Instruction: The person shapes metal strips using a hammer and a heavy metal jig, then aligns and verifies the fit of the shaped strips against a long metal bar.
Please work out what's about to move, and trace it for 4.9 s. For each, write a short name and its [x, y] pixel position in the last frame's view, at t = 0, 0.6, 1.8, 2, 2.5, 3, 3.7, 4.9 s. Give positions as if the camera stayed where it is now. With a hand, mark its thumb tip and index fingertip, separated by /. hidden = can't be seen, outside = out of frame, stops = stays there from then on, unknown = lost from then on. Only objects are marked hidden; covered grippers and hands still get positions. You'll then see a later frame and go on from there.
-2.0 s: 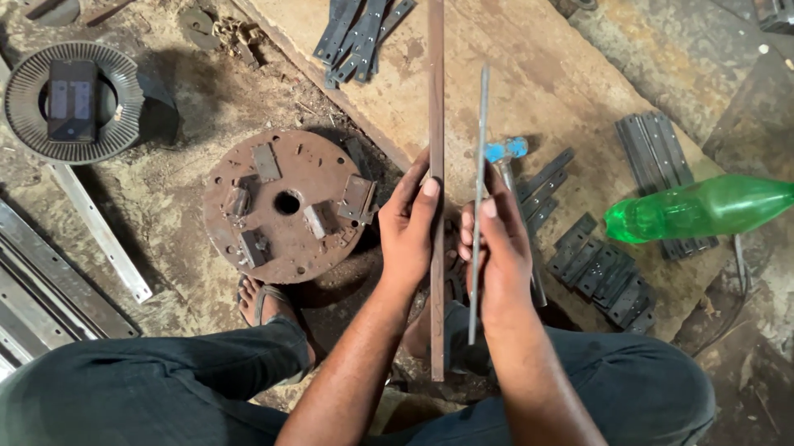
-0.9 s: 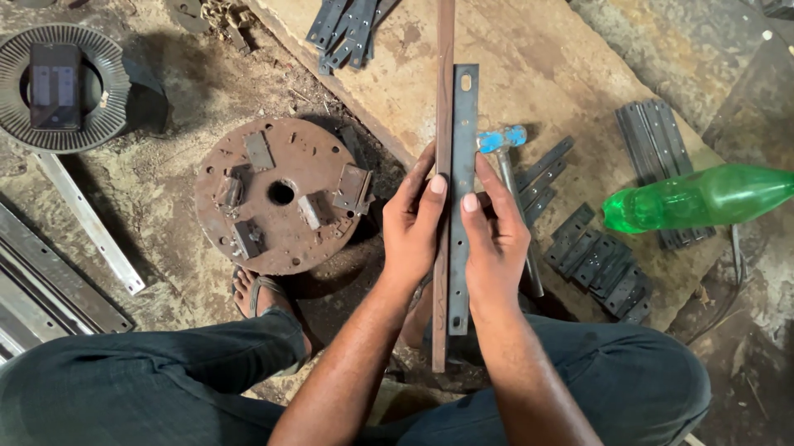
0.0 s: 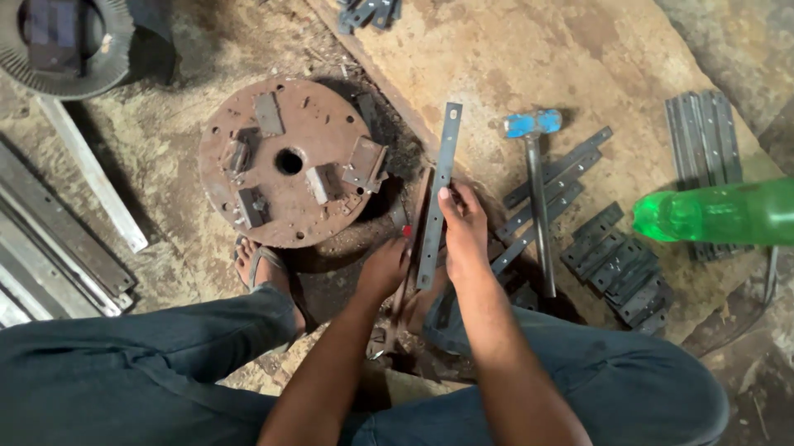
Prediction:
dark perforated metal strip: [439, 196] [316, 194] [313, 191] [311, 187] [315, 186] [334, 185] [307, 200] [305, 205]
blue-headed hammer: [538, 192] [538, 192] [572, 167] [572, 167] [522, 157] [326, 235] [322, 238] [321, 256]
left hand: [407, 252]/[408, 238] [233, 210]/[228, 207] [242, 229]/[245, 221] [244, 227]/[244, 219] [248, 221]/[251, 215] [278, 238]/[275, 226] [257, 232]/[258, 225] [243, 243]/[249, 236]
right hand: [442, 193]/[443, 184] [345, 207]/[342, 194] [551, 181]/[585, 173] [553, 185]/[585, 178] [512, 173]/[524, 185] [339, 268]/[361, 274] [328, 258]/[349, 259] [318, 282]/[348, 266]

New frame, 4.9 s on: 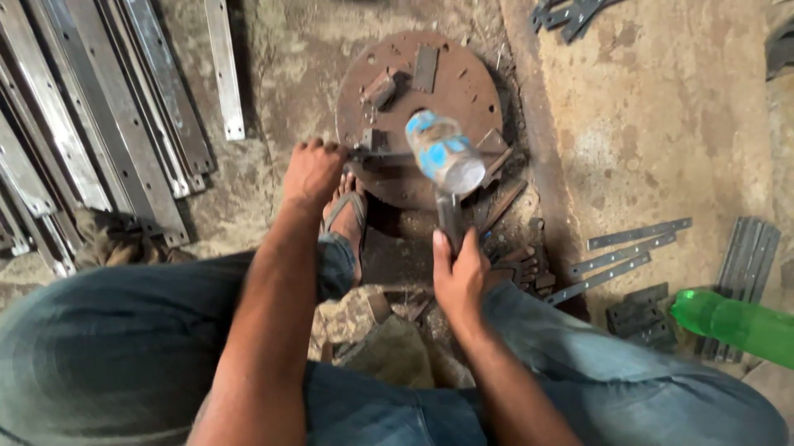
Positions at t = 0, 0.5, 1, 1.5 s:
dark perforated metal strip: [412, 155] [420, 147] [431, 145] [438, 141]
blue-headed hammer: [452, 217] [460, 211] [444, 199] [450, 198]
left hand: [335, 161]/[341, 156] [351, 158]/[355, 150] [362, 149]/[362, 147] [362, 151]/[364, 148]
right hand: [436, 239]/[457, 235] [445, 232]/[457, 234] [432, 221]/[445, 230] [441, 221]/[455, 227]

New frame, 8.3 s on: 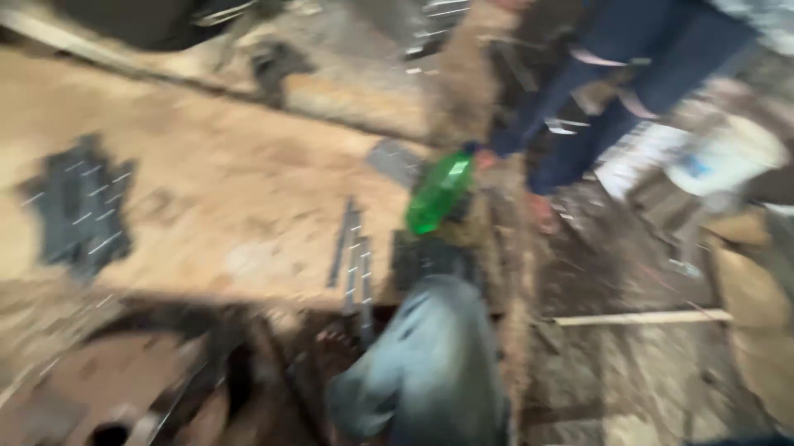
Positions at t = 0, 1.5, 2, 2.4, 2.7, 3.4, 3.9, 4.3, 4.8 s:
dark perforated metal strip: hidden outside outside outside outside [198, 439] [254, 407] [266, 310] [316, 317]
blue-headed hammer: hidden outside outside outside outside [319, 276] [307, 318] stops

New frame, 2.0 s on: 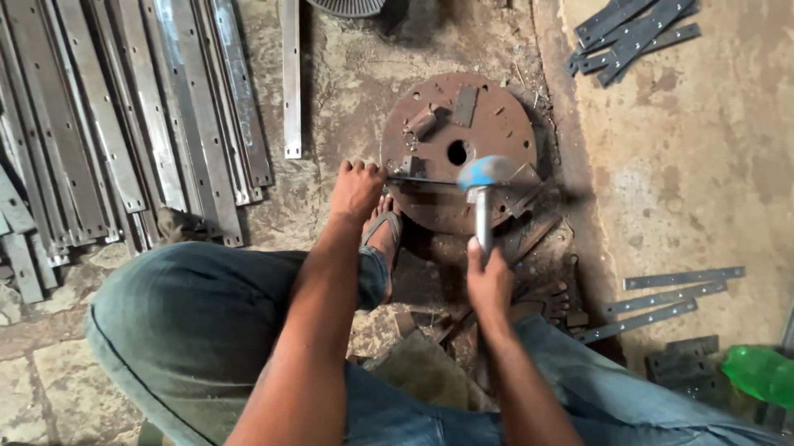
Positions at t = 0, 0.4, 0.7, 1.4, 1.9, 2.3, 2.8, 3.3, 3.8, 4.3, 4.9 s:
dark perforated metal strip: [440, 183] [433, 179] [440, 180] [498, 195] [564, 235] [703, 214] [766, 281] [776, 270] [724, 286] [658, 286] [662, 285]
long rusty metal bar: [509, 269] [509, 269] [509, 269] [509, 269] [509, 269] [509, 269] [509, 269] [481, 281] [599, 260] [628, 255] [634, 265]
blue-headed hammer: [483, 225] [463, 224] [506, 222] [655, 230] [702, 263] stops
left hand: [375, 185]/[379, 176] [372, 179]/[377, 174] [373, 177]/[376, 174] [456, 233]/[449, 230] [567, 256]/[562, 276] [483, 261]/[469, 248] [461, 276]/[450, 266] [480, 285]/[477, 269] [604, 265]/[604, 238] [640, 253]/[639, 225] [647, 265]/[644, 234]
right hand: [473, 240]/[484, 254] [454, 244]/[466, 260] [492, 240]/[491, 260] [640, 244]/[650, 253] [556, 217]/[576, 196] [682, 221]/[695, 219] [774, 279]/[755, 276] [781, 278]/[756, 269] [739, 293]/[725, 268] [672, 288]/[661, 261] [671, 289]/[657, 264]

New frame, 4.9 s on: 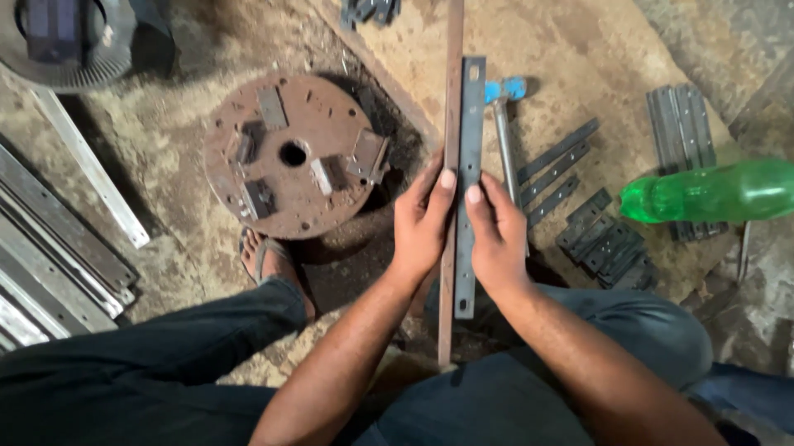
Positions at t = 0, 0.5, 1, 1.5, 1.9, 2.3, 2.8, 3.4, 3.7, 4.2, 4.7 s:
dark perforated metal strip: [469, 188] [473, 185] [480, 176] [485, 171] [516, 185] [515, 189] [514, 188] [509, 184] [506, 173] [513, 172] [478, 190]
long rusty metal bar: [450, 181] [457, 163] [463, 170] [471, 167] [513, 173] [510, 177] [500, 176] [483, 177] [472, 169] [448, 165] [451, 166]
left hand: [448, 177]/[445, 148] [452, 174]/[449, 144] [455, 178]/[451, 148] [454, 188]/[448, 146] [482, 213]/[470, 156] [483, 217]/[470, 160] [483, 214]/[471, 160] [474, 211]/[466, 159] [461, 196]/[452, 147] [445, 188]/[435, 142] [449, 181]/[440, 141]
right hand: [472, 189]/[461, 171] [479, 187]/[466, 170] [484, 183]/[472, 164] [490, 182]/[481, 159] [525, 211]/[515, 181] [527, 216]/[519, 185] [523, 214]/[509, 185] [519, 209]/[502, 182] [522, 197]/[499, 170] [528, 180]/[508, 154] [483, 198]/[482, 173]

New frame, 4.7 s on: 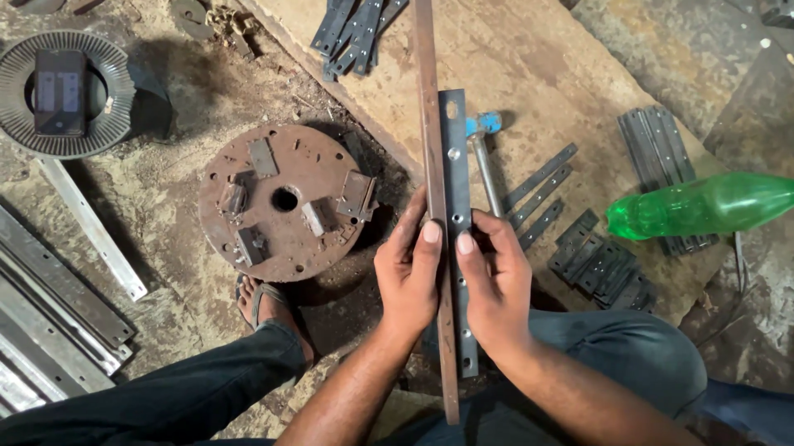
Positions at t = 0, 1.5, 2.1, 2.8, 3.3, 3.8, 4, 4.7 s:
dark perforated metal strip: [460, 235] [467, 223] [423, 216] [275, 251] [302, 246] [312, 232] [317, 228] [304, 232]
long rusty metal bar: [437, 213] [419, 221] [419, 277] stops
blue-headed hammer: [489, 186] [489, 186] [489, 186] [489, 186] [489, 186] [507, 172] [510, 169] [499, 172]
left hand: [433, 229]/[423, 192] [417, 233]/[404, 207] [397, 266]/[390, 264] [246, 288]/[227, 265] [239, 275]/[242, 280] [242, 266]/[241, 263] [253, 261]/[249, 260] [262, 265]/[254, 271]
right hand: [465, 242]/[463, 219] [470, 228]/[470, 203] [427, 235]/[430, 219] [296, 253]/[279, 249] [398, 201]/[409, 174] [500, 200]/[521, 191] [500, 198]/[526, 184] [491, 204]/[517, 193]

